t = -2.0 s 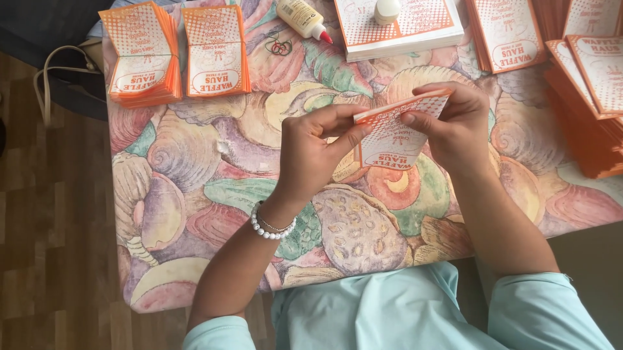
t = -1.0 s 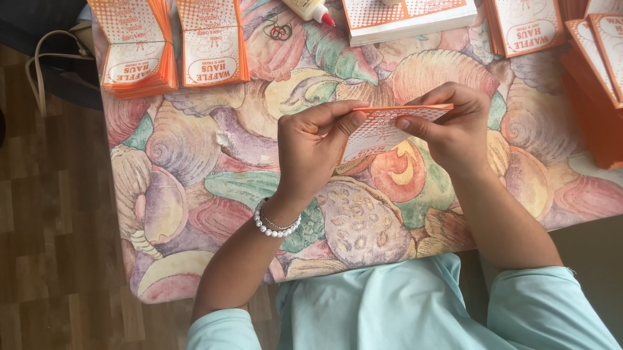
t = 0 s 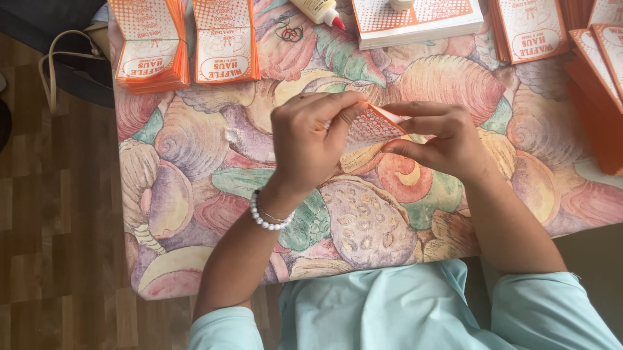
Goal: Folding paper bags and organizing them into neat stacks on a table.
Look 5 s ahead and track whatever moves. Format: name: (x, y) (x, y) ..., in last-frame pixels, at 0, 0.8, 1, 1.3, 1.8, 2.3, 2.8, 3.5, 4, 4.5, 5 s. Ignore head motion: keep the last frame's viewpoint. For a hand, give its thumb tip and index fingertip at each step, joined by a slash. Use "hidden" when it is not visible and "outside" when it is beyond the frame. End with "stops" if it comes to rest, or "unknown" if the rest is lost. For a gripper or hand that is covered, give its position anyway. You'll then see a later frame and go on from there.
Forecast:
orange and white printed paper bag sheet: (370, 126) (375, 116) (374, 116) (380, 119) (386, 121) (386, 125) (362, 142) (368, 139) (362, 133) (376, 131) (376, 134)
left hand: (362, 99)/(368, 99) (358, 97)/(356, 87) (354, 96)/(353, 84) (360, 102)/(359, 92) (363, 105)/(359, 96) (370, 113)/(369, 106) (356, 108)/(358, 108) (330, 111)/(357, 116) (339, 97)/(337, 98) (356, 104)/(354, 98) (352, 108)/(350, 104)
right hand: (382, 147)/(394, 135) (423, 109)/(427, 106) (411, 117)/(421, 106) (425, 116)/(434, 108) (431, 106)/(442, 107) (421, 118)/(426, 118) (390, 166)/(394, 146) (395, 159)/(407, 146) (419, 158)/(425, 118) (426, 131)/(433, 130) (430, 133)/(438, 134)

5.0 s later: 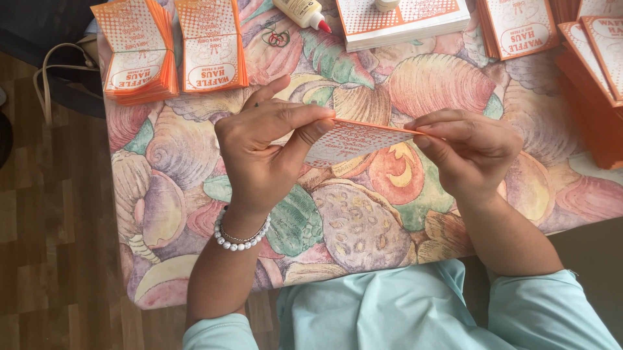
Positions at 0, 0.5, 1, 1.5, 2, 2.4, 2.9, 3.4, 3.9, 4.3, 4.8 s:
orange and white printed paper bag sheet: (358, 140) (370, 162) (356, 122) (342, 102) (357, 159) (358, 160) (359, 160) (361, 158) (361, 159) (347, 171) (363, 158)
left hand: (330, 117)/(327, 113) (347, 127)/(338, 121) (328, 95)/(328, 98) (303, 97)/(298, 101) (324, 182)/(326, 160) (323, 187)/(328, 154) (321, 194)/(329, 152) (325, 195)/(333, 152) (326, 196)/(334, 152) (327, 197)/(334, 152) (329, 192)/(334, 149)
right hand: (414, 137)/(422, 138) (437, 122)/(439, 119) (326, 137)/(346, 117) (340, 119)/(347, 122) (345, 197)/(347, 196) (356, 192)/(355, 193) (381, 184)/(382, 186) (410, 174)/(400, 177) (408, 176)/(396, 176) (340, 147)/(336, 142) (412, 132)/(405, 116)

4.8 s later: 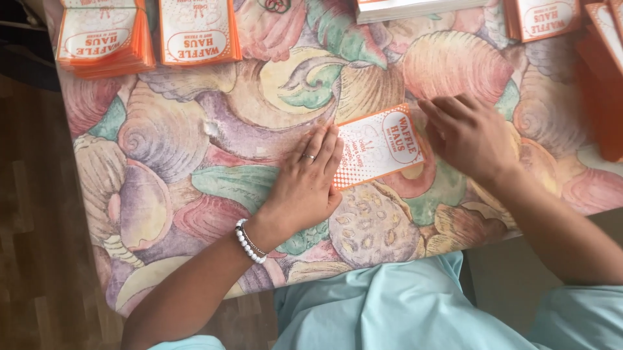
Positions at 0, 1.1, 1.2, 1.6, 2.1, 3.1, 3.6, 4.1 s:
orange and white printed paper bag sheet: (372, 148) (371, 148) (372, 148) (389, 133) (399, 96) (375, 86) (353, 96) (355, 100)
orange and white printed paper bag sheet: hidden hidden hidden (389, 135) (403, 100) (480, 81) (431, 91) (432, 95)
left hand: (335, 185)/(342, 138) (340, 202)/(345, 152) (342, 196)/(345, 156) (348, 107)/(347, 108) (344, 97)/(343, 93) (324, 83)/(325, 83) (348, 98)/(346, 99) (354, 116)/(357, 119)
right hand: (426, 120)/(419, 102) (414, 128)/(396, 111) (413, 124)/(395, 114) (501, 117)/(449, 27) (409, 92)/(421, 73) (501, 55)/(501, 61) (458, 71)/(457, 45) (461, 75)/(458, 51)

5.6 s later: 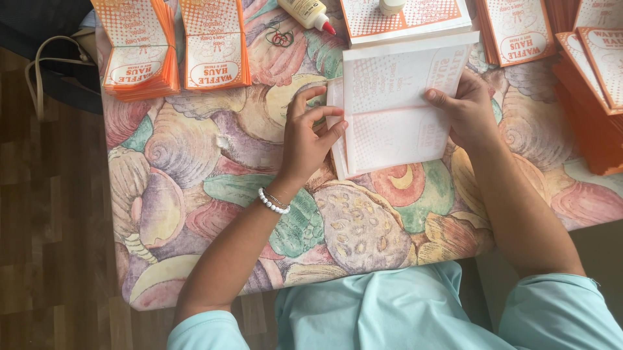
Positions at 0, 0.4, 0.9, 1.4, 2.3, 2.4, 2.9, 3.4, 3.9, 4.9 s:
orange and white printed paper bag sheet: (338, 136) (337, 146) (340, 148) (337, 138) (373, 136) (372, 137) (379, 164) (360, 146) (368, 150) (371, 147)
orange and white printed paper bag sheet: (399, 107) (395, 111) (399, 109) (398, 106) (490, 75) (470, 90) (381, 136) (367, 142) (371, 148) (374, 144)
left hand: (344, 121)/(340, 112) (343, 122)/(339, 123) (346, 125)/(344, 125) (317, 101)/(308, 95) (317, 119)/(327, 123) (315, 120)/(328, 126) (339, 123)/(350, 110) (338, 152)/(349, 121) (338, 118)/(336, 113) (331, 117)/(335, 114)
right hand: (416, 87)/(424, 77) (412, 91)/(423, 81) (426, 94)/(425, 75) (430, 91)/(431, 73) (520, 55)/(529, 39) (506, 70)/(507, 58) (413, 129)/(401, 109) (377, 126)/(376, 103) (388, 119)/(388, 114) (394, 119)/(395, 112)

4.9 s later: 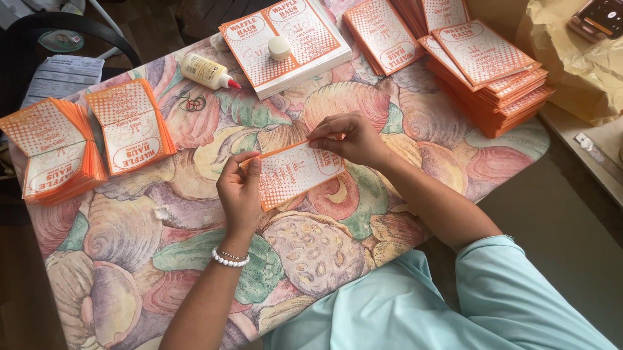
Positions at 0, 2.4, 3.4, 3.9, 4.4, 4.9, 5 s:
orange and white printed paper bag sheet: (298, 175) (298, 167) (279, 169) (276, 157) (261, 140) (279, 139) (281, 136)
orange and white printed paper bag sheet: (300, 172) (299, 165) (281, 169) (279, 157) (274, 159) (294, 162) (296, 158)
left hand: (254, 160)/(257, 156) (254, 158)/(259, 158) (246, 160)/(250, 158) (234, 156)/(236, 155) (238, 156)/(235, 163) (292, 180)/(277, 147) (293, 181)/(277, 147)
right hand: (309, 145)/(307, 140) (611, 7)/(615, 7) (287, 150)/(294, 148) (308, 128)/(308, 127) (305, 132)/(302, 97) (348, 101)/(352, 66) (404, 86)/(429, 36)

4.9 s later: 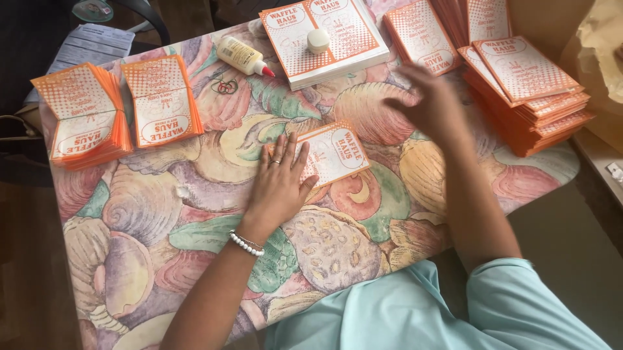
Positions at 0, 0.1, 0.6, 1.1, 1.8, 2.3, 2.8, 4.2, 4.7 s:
orange and white printed paper bag sheet: (524, 68) (524, 68) (517, 72) (313, 179) (310, 161) (313, 159) (332, 176) (335, 182) (335, 182)
orange and white printed paper bag sheet: hidden hidden hidden hidden (312, 153) (318, 158) (205, 117) (296, 133) (345, 189)
left hand: (319, 176)/(307, 141) (319, 177)/(307, 141) (315, 175)/(306, 145) (332, 183)/(328, 163) (281, 167)/(279, 162) (274, 155)/(272, 149) (164, 143)/(170, 147) (245, 156)/(247, 142) (307, 189)/(321, 187)
right hand: (385, 103)/(393, 68) (442, 95)/(475, 48) (531, 95)/(528, 97) (318, 180)/(326, 182) (337, 171)/(350, 154) (346, 139)/(351, 113) (362, 148)/(343, 152) (407, 102)/(391, 100) (505, 102)/(520, 110)

